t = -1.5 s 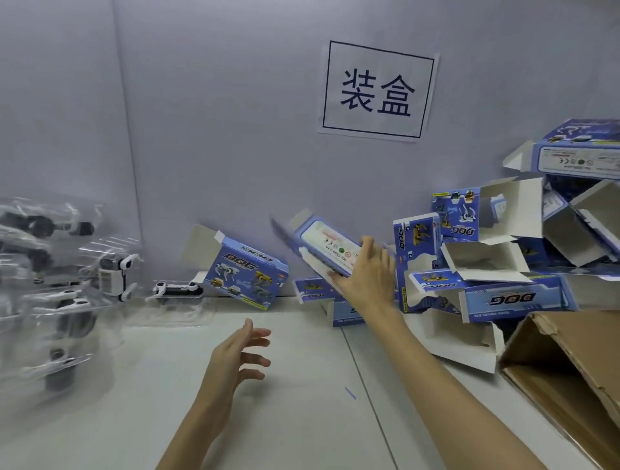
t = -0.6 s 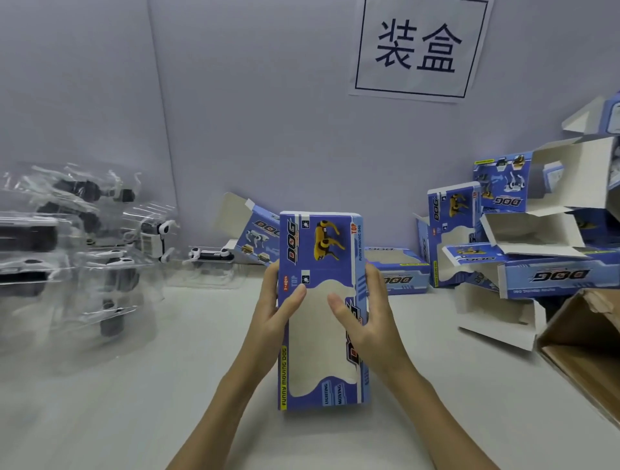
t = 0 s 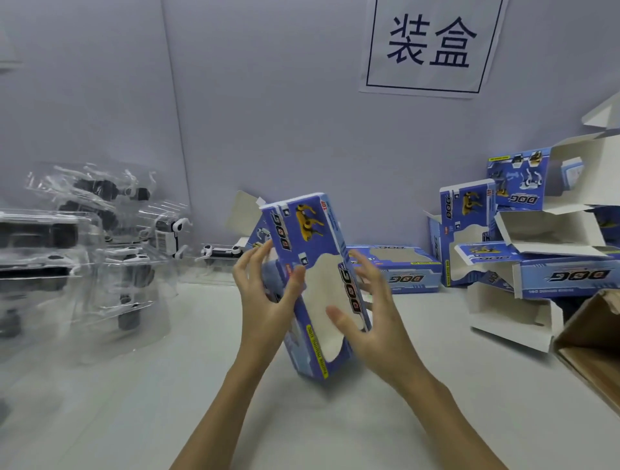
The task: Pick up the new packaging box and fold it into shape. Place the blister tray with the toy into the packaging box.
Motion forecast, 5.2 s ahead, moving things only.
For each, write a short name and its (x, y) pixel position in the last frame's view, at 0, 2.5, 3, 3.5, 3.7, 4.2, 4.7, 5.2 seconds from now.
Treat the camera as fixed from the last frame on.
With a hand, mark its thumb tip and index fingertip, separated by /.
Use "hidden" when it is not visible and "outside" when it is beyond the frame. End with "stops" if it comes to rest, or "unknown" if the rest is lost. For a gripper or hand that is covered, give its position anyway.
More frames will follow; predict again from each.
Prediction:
blue DOG toy box: (312, 286) hidden (279, 288) (254, 279) (233, 269) (238, 271) (245, 274) (245, 275)
clear blister tray with robot dog: hidden outside (143, 192) (335, 219) (334, 267) (339, 307) stops
right hand: (325, 306)/(358, 250) (54, 366)/(59, 328) (196, 239)/(201, 203) (358, 265)/(372, 244) (344, 312)/(354, 294) (341, 329)/(349, 302) (319, 333)/(345, 299) (349, 301)/(337, 278)

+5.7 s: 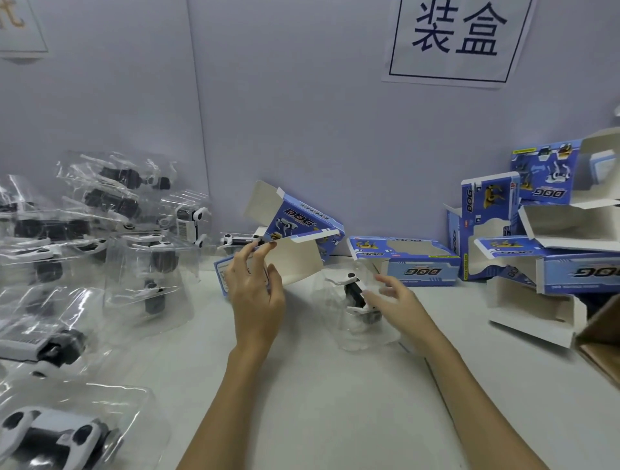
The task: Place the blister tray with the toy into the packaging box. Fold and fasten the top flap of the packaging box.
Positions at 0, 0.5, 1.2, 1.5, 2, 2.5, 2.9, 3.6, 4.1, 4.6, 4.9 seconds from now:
blue DOG toy box: (276, 264) (272, 256) (313, 267) (313, 274) (315, 277) (340, 265) (347, 277) (349, 302) (349, 303) (350, 303) (344, 299)
clear blister tray with robot dog: (356, 305) (359, 302) (357, 301) (371, 305) (367, 312) (346, 272) (349, 270) (355, 264) (353, 261) hidden hidden
left hand: (269, 269)/(273, 244) (258, 267)/(259, 240) (292, 279)/(299, 250) (299, 295)/(311, 263) (312, 311)/(333, 274) (313, 286)/(322, 243) (336, 263)/(329, 230) (336, 258)/(345, 253) (336, 251)/(336, 234) (326, 249)/(335, 242) (323, 254)/(309, 233)
right hand: (365, 294)/(374, 279) (387, 308)/(378, 275) (388, 301)/(371, 269) (403, 304)/(385, 274) (391, 304)/(382, 284) (379, 265)/(377, 251) (379, 261)/(394, 244) (378, 259)/(377, 237) (373, 247)/(399, 220) (384, 252)/(378, 252) (369, 257)/(368, 243)

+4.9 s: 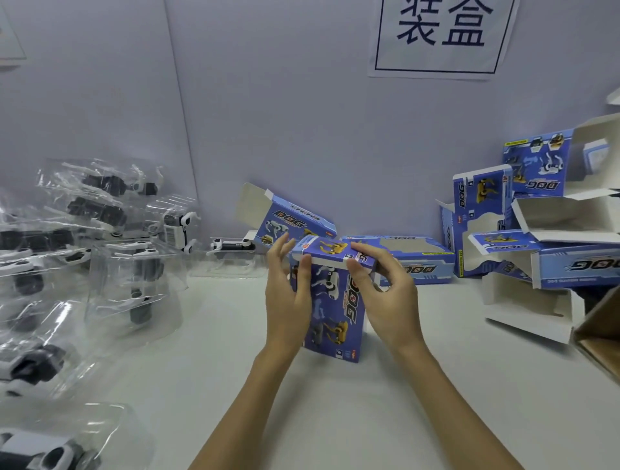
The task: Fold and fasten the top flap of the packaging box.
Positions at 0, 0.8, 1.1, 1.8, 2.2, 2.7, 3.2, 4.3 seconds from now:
blue DOG toy box: (331, 302) (308, 285) (308, 287) (316, 286) (343, 306) (349, 310) (348, 315) (341, 317)
left hand: (308, 256)/(295, 235) (344, 320)/(312, 238) (347, 320)/(312, 239) (354, 314)/(308, 236) (383, 308)/(339, 238) (392, 311)/(351, 259) (387, 314)/(333, 249) (352, 301)/(314, 254)
right hand: (355, 258)/(355, 243) (351, 268)/(351, 236) (346, 274)/(348, 240) (346, 269)/(342, 234) (373, 251)/(368, 244) (374, 253)/(363, 241) (376, 262)/(361, 256) (336, 255)/(343, 262)

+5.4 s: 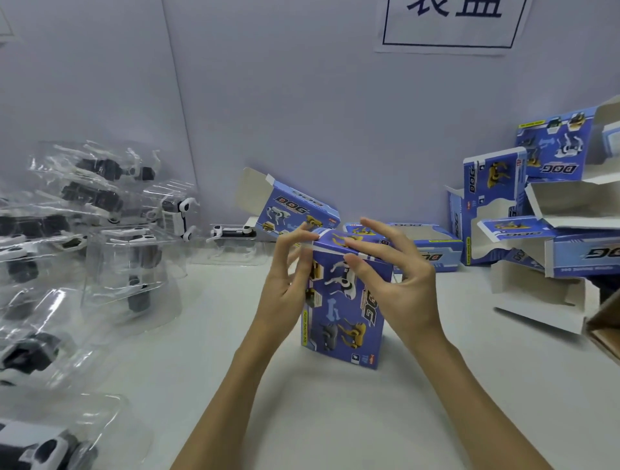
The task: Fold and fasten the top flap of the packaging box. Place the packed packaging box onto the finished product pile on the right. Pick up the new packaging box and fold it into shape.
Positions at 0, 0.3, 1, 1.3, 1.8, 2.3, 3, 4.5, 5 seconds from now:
blue DOG toy box: (344, 302) (345, 301) (350, 301) (334, 268) (359, 259) (344, 257) (339, 281) hidden hidden
clear blister tray with robot dog: hidden hidden hidden hidden (359, 253) (347, 254) (341, 276) hidden hidden
blue DOG toy box: (421, 247) (421, 247) (421, 247) (421, 247) (421, 247) (421, 247) (421, 247) (421, 247) (399, 232)
left hand: (303, 247)/(312, 238) (307, 252)/(315, 244) (316, 250)/(318, 241) (356, 286)/(328, 228) (301, 249)/(293, 238) (303, 255)/(307, 247) (297, 254)/(304, 256) (270, 260)/(304, 280) (295, 267)/(309, 281)
right hand: (353, 257)/(354, 235) (353, 261)/(352, 240) (361, 263)/(362, 236) (388, 248)/(371, 262) (400, 270)/(388, 254) (395, 258)/(379, 249) (376, 281)/(384, 245) (372, 266)/(372, 235) (408, 250)/(400, 237)

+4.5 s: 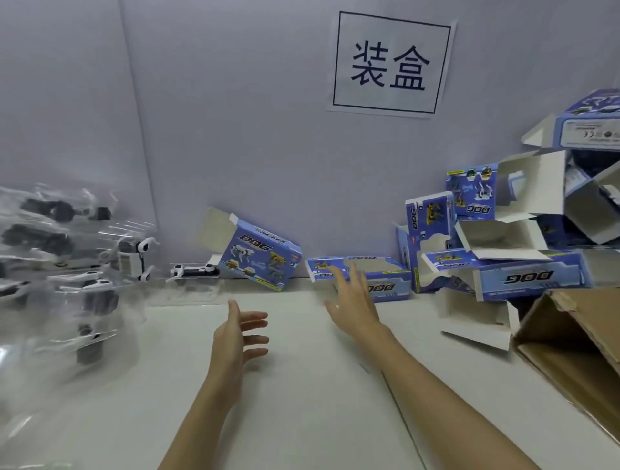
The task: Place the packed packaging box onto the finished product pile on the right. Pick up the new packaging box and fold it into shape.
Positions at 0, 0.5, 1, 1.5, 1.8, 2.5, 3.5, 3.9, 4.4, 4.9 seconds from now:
blue DOG toy box: (368, 278) (346, 277) (353, 387) (315, 369) (326, 369) hidden (337, 368) (363, 367) (352, 360) hidden
left hand: (233, 301)/(268, 318) (259, 306)/(272, 319) (285, 295)/(282, 271) (298, 299)/(282, 261) (299, 303)/(293, 276) (299, 302)/(286, 270) (309, 311)/(298, 289) (311, 302)/(288, 269) (311, 301)/(281, 278) (328, 309)/(289, 268)
right hand: (332, 300)/(331, 270) (362, 283)/(355, 271) (360, 276)/(355, 291) (330, 294)/(345, 259) (329, 297)/(335, 279) (332, 312)/(348, 260) (341, 305)/(337, 288) (350, 294)/(345, 271) (344, 294)/(352, 289) (344, 289)/(366, 255)

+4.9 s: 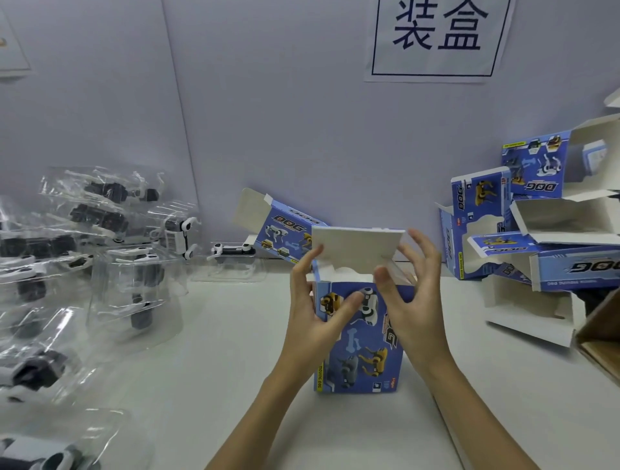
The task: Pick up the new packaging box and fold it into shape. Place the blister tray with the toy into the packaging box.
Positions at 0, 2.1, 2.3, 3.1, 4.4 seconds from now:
blue DOG toy box: (358, 331) hidden (286, 272) (295, 271) (323, 286)
clear blister tray with robot dog: (48, 451) (213, 284) (295, 267) (352, 300) (368, 286)
right hand: (378, 269)/(404, 234) (280, 255)/(274, 253) (337, 247)/(329, 243) (378, 290)/(366, 283) (405, 267)/(400, 260)

